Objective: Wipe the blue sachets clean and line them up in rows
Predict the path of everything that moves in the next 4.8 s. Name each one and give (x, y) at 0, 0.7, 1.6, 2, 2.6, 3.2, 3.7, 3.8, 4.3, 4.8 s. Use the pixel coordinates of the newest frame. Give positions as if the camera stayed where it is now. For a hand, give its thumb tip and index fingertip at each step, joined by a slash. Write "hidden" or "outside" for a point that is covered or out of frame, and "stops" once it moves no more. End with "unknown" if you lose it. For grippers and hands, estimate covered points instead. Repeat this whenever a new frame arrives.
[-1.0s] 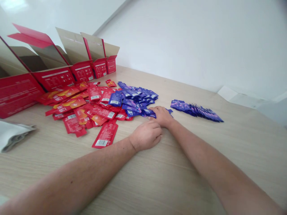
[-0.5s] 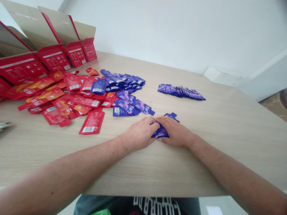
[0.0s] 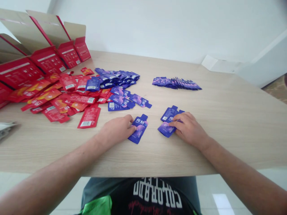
blue sachet: (168, 128) (144, 131) (147, 130) (147, 130) (147, 130) (142, 129) stops
blue sachet: (169, 114) (169, 114) (173, 108) (173, 111) (169, 107) (149, 128) (152, 130) stops
blue sachet: (179, 113) (179, 113) (179, 113) (179, 113) (179, 113) (179, 113) (180, 122) (179, 121) (175, 121) (159, 125)
left hand: (136, 127)/(131, 124) (140, 145)/(146, 129) (142, 147)/(147, 134) (141, 147)/(146, 134) (142, 147)/(147, 134) (145, 147)/(147, 130) (149, 147)/(154, 133) stops
right hand: (175, 127)/(169, 125) (153, 133)/(147, 131) (175, 115)/(169, 113) (167, 113)/(168, 104) (171, 107)/(171, 99) (156, 132)/(150, 126) (184, 117)/(186, 109) (183, 117)/(185, 110) (172, 125)/(172, 112) (160, 126)/(155, 117)

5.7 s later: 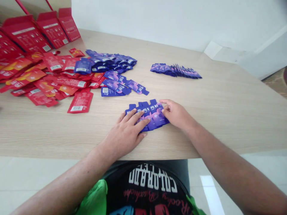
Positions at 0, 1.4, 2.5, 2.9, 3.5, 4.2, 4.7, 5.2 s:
blue sachet: (137, 87) (137, 87) (144, 94) (154, 103) (161, 103) (164, 103) hidden hidden
blue sachet: (117, 87) (117, 87) (117, 87) (117, 87) (117, 87) (117, 87) (117, 87) (121, 92)
short row of blue sachets: hidden (164, 108) (171, 105) (171, 106) (170, 104) stops
left hand: (144, 133)/(151, 120) (159, 119)/(161, 103) (142, 101)/(143, 89) (157, 99)/(154, 92) (164, 110)/(165, 94) (164, 112)/(164, 101) (147, 100)/(147, 92) (118, 93)/(123, 86)
right hand: (164, 109)/(160, 101) (166, 121)/(168, 99) (173, 116)/(173, 100) (172, 116)/(173, 100) (171, 116)/(173, 99) stops

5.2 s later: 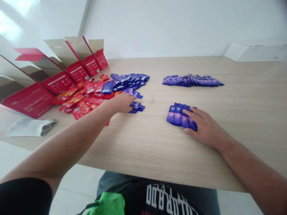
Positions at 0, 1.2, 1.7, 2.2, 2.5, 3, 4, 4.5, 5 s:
blue sachet: (135, 106) (164, 113) (170, 114) hidden hidden hidden hidden hidden hidden
blue sachet: (131, 108) (131, 108) (131, 108) (137, 119) (137, 122) (147, 108) (163, 110) (166, 112) hidden
left hand: (132, 107)/(137, 101) (160, 122)/(165, 111) (169, 124)/(172, 108) (130, 120)/(141, 114) (134, 122)/(137, 115) (140, 110)/(139, 111) (162, 122)/(159, 108) (167, 122)/(164, 107) (133, 98)/(139, 91)

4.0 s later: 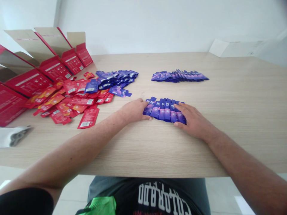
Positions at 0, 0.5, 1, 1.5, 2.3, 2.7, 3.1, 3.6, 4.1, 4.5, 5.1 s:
blue sachet: (120, 92) (120, 92) (123, 93) (123, 94) (145, 109) (146, 113) (146, 113) (146, 113) (146, 113) (146, 113) hidden
blue sachet: hidden hidden hidden hidden hidden (121, 85) (121, 85) (122, 85) (125, 96) (135, 109) (146, 111)
left hand: (152, 119)/(149, 105) (156, 119)/(153, 104) (121, 97)/(127, 89) (125, 95)/(124, 93) (147, 104)/(145, 106) (144, 105)/(146, 97) (119, 91)/(120, 87) (119, 88)/(119, 89) (117, 99)/(116, 100) (124, 117)/(118, 121) (150, 123)/(150, 103)

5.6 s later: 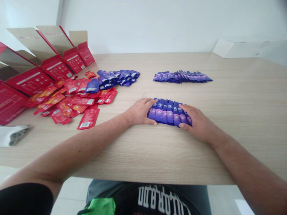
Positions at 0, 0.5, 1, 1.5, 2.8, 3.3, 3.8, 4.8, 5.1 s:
short row of blue sachets: (169, 113) (164, 112) (166, 112) (176, 110) (238, 89) (238, 81) (228, 75) (212, 74) (209, 74)
left hand: (157, 125)/(159, 101) (149, 125)/(149, 99) (160, 125)/(163, 105) (176, 122)/(179, 106) (245, 98)/(242, 87) (245, 89)/(242, 80) (233, 82)/(230, 74) (219, 80)/(214, 73) (215, 81)/(210, 73)
right hand: (179, 125)/(180, 106) (179, 126)/(181, 106) (176, 128)/(178, 107) (183, 124)/(183, 106) (242, 97)/(243, 87) (240, 86)/(241, 79) (228, 79)/(229, 72) (213, 78)/(212, 71) (209, 79)/(209, 72)

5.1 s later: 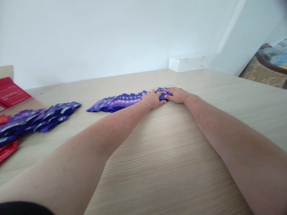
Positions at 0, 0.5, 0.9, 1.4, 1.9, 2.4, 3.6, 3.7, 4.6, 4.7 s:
short row of blue sachets: (163, 94) (161, 97) (159, 97) (158, 98) (158, 98) (156, 97) (161, 95) (162, 95) (172, 94) (172, 94)
long row of blue sachets: (118, 102) (118, 102) (118, 102) (118, 104) (119, 105) (114, 105) (140, 101) stops
left hand: (167, 101)/(163, 92) (154, 90)/(150, 80) (106, 93)/(106, 93) (107, 101)/(105, 102) (106, 105)/(102, 105) (96, 108)/(91, 103) (150, 90)/(147, 91) (150, 90)/(147, 90) (149, 92)/(146, 92) (149, 92)/(146, 91)
right hand: (165, 98)/(164, 90) (164, 97)/(163, 91) (165, 97)/(164, 91) (164, 98)/(164, 92) (163, 99)/(162, 92) (162, 97)/(163, 91) (164, 96)/(164, 88) (163, 95)/(164, 89) (150, 108)/(148, 90) (148, 107)/(147, 90)

